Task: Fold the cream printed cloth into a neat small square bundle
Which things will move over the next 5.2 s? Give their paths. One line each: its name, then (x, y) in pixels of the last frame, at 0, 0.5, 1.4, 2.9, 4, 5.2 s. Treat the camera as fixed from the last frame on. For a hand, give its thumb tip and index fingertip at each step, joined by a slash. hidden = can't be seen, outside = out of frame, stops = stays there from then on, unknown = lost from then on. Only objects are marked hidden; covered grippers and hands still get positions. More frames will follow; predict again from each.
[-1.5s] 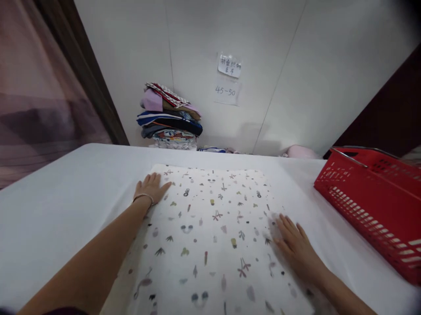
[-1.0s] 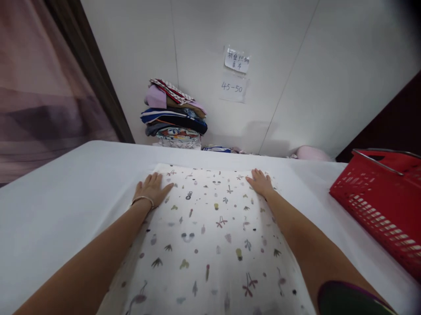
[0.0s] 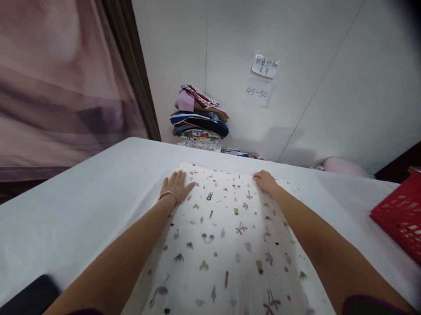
right hand: (254, 178)/(253, 178) (249, 175)/(249, 176) (237, 174)/(236, 176) (232, 185)/(235, 177) (285, 197)/(289, 191) outside/(372, 308)

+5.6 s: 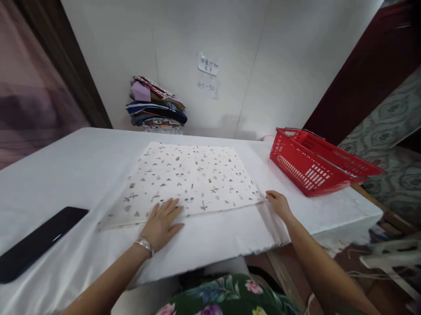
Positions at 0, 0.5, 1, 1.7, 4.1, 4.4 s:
cream printed cloth: (189, 177) (188, 177) (189, 176) (195, 177) (197, 183) (193, 181)
left hand: (179, 222)/(180, 207) (177, 217)/(182, 209) (167, 215)/(172, 206) (150, 219)/(159, 206) (100, 225)/(102, 212) (142, 201)/(137, 193)
right hand: (267, 196)/(264, 194) (260, 198)/(262, 201) (261, 192)/(262, 195) (259, 198)/(263, 203) (260, 198)/(262, 202) (235, 194)/(235, 185)

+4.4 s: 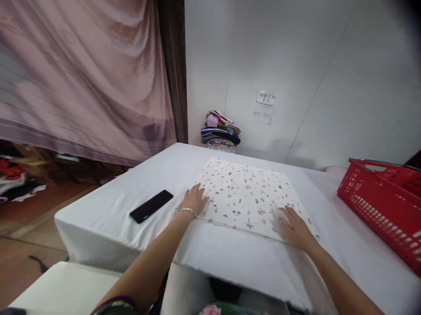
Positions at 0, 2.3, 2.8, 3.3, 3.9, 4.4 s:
left hand: (205, 198)/(202, 191) (211, 160)/(207, 164) (213, 155)/(208, 161) (213, 156)/(210, 156) (222, 162)/(217, 158) (220, 164)/(218, 160)

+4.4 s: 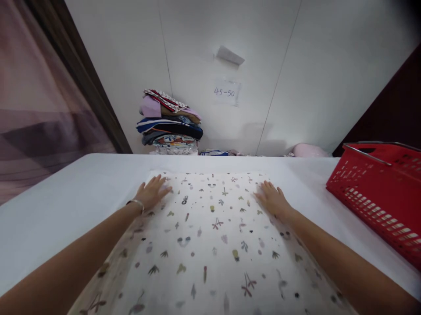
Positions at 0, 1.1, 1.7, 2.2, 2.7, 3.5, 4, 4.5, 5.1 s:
cream printed cloth: (209, 229) (209, 229) (208, 228) (205, 230) (204, 233) (219, 237) (221, 226) (219, 235) (218, 234)
left hand: (168, 188)/(165, 178) outside outside outside outside outside outside outside outside
right hand: (258, 194)/(261, 184) outside/(333, 283) (345, 308)/(343, 298) (349, 308)/(350, 305) outside/(344, 295) outside/(351, 294) unknown

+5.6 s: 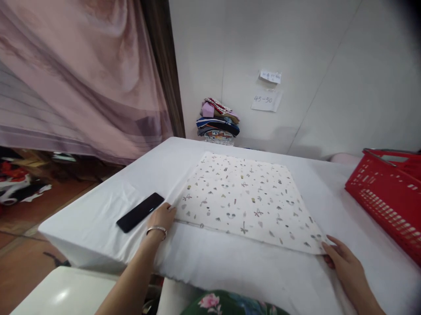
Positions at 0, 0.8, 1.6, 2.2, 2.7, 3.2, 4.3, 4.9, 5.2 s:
cream printed cloth: (241, 193) (238, 189) (239, 189) stops
left hand: (175, 208)/(172, 210) (228, 213)/(227, 206) (306, 229)/(305, 231) (312, 234)/(312, 234) (312, 232)/(308, 233) (261, 197)/(259, 190) (250, 186)/(247, 180) (249, 183)/(245, 176) (249, 182)/(245, 176)
right hand: (322, 241)/(326, 237) (321, 239)/(327, 230) (319, 232)/(319, 224) (310, 215)/(309, 205) (306, 206)/(306, 198) (300, 194)/(303, 186) (293, 180)/(297, 173) (290, 173)/(291, 172) (291, 171)/(289, 172)

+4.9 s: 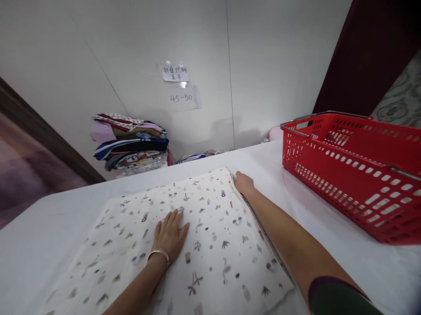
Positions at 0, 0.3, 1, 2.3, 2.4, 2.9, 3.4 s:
right hand: (234, 180)/(236, 176) (235, 177)/(234, 177) (233, 173)/(234, 173) (242, 193)/(244, 193) (243, 192)/(244, 193) (237, 184)/(239, 185) (248, 186)/(246, 190)

